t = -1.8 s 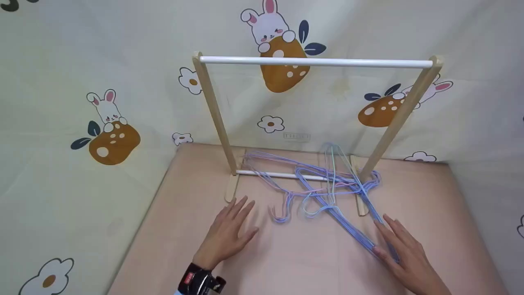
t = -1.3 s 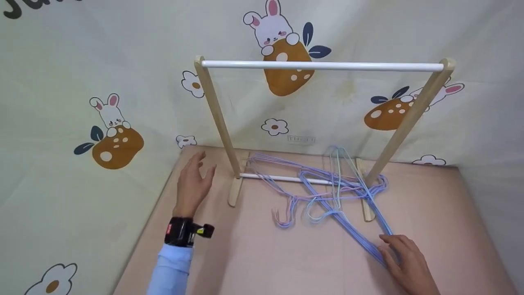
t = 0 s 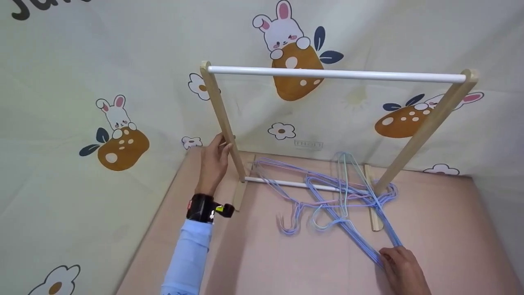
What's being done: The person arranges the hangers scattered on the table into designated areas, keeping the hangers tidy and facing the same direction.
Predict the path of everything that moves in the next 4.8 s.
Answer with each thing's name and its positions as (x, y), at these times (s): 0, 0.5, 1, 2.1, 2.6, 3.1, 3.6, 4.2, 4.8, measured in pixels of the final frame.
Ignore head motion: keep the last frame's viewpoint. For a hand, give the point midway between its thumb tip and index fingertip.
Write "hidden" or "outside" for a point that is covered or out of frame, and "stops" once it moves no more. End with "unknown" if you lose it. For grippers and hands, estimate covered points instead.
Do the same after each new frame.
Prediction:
blue wire hanger: (360, 213) (366, 213) (379, 208) (409, 176) (414, 166) (419, 147) (417, 137) (418, 143) (420, 142)
right hand: (378, 261) (386, 256) (406, 246) (456, 216) (464, 204) (484, 187) (478, 171) (473, 177) (479, 176)

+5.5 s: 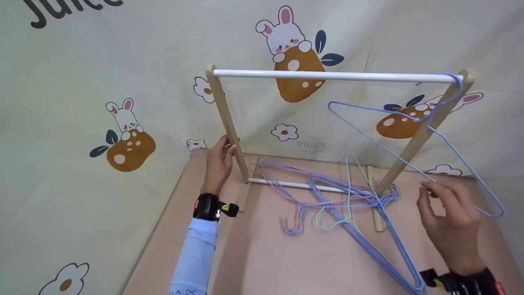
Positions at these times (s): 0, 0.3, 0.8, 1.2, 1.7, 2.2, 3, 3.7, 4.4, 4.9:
mint green wire hanger: (359, 216) (359, 216) (359, 216) (359, 216) (359, 217) (359, 217) (365, 215) (388, 208) (393, 203) (389, 197)
right hand: (423, 189) (389, 203) (364, 225) (359, 231) (356, 234) (356, 237) (362, 235) (394, 216) (405, 207) (406, 200)

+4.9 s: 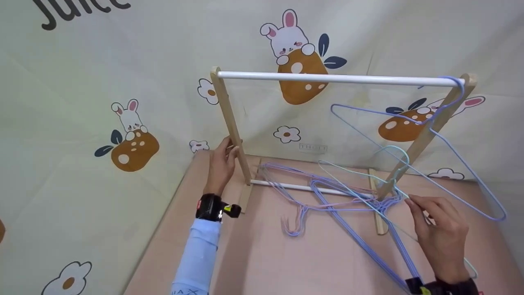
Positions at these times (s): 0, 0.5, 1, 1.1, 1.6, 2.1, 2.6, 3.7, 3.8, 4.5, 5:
mint green wire hanger: (391, 199) (402, 184) (409, 169) (411, 166) (421, 149) (422, 140) (422, 149) stops
right hand: (408, 202) (424, 188) (435, 173) (436, 169) (446, 152) (443, 143) (443, 147) (385, 187) (381, 190) (397, 194) (399, 183)

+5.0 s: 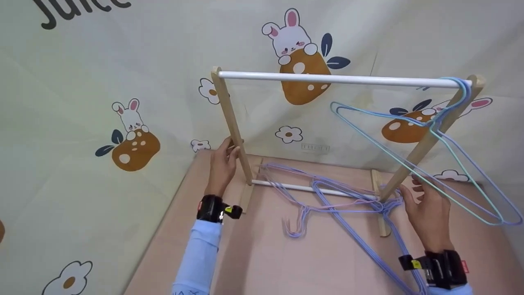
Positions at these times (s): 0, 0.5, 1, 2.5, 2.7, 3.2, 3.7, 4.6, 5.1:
lavender wire hanger: (318, 195) (318, 195) (318, 195) (318, 197) (318, 198) (318, 199) (319, 194) (323, 188) (334, 184)
left hand: (236, 144) (236, 143) (237, 144) (302, 210) (304, 217) (296, 216) (295, 206) (298, 194) (309, 188)
right hand: (402, 185) (401, 187) (401, 179) (402, 175) (401, 175) (401, 174) (401, 174) (400, 178) (367, 188)

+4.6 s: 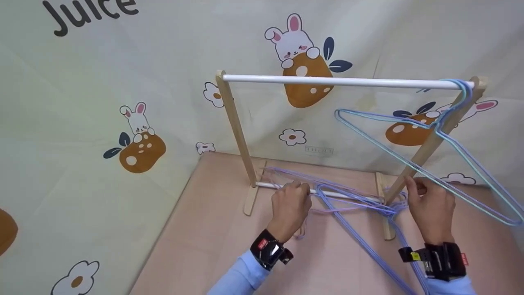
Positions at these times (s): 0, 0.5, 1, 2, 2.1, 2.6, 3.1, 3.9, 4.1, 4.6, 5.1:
lavender wire hanger: (326, 191) (336, 187) (342, 188) (359, 187) (363, 185) (375, 176) (382, 166) (413, 150) (419, 146) stops
left hand: (301, 197) (312, 191) (323, 191) (281, 170) (271, 165) (235, 145) (237, 139) stops
right hand: (404, 182) (371, 191) (358, 197) (385, 190) (389, 189) (406, 184) (417, 178) (456, 164) (460, 162) (457, 159) (458, 164)

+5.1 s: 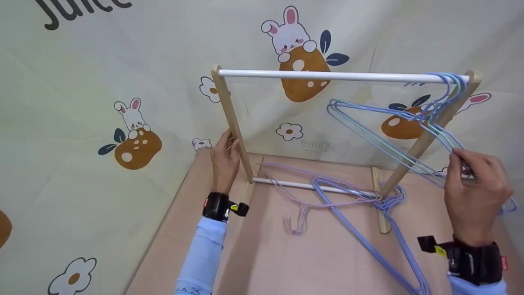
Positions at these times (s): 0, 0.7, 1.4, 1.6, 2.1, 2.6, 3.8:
left hand: (233, 136) (234, 135) (233, 135) (233, 136) (236, 142) (269, 174) (293, 204)
right hand: (454, 155) (432, 165) (392, 182) (398, 178) (401, 173) stops

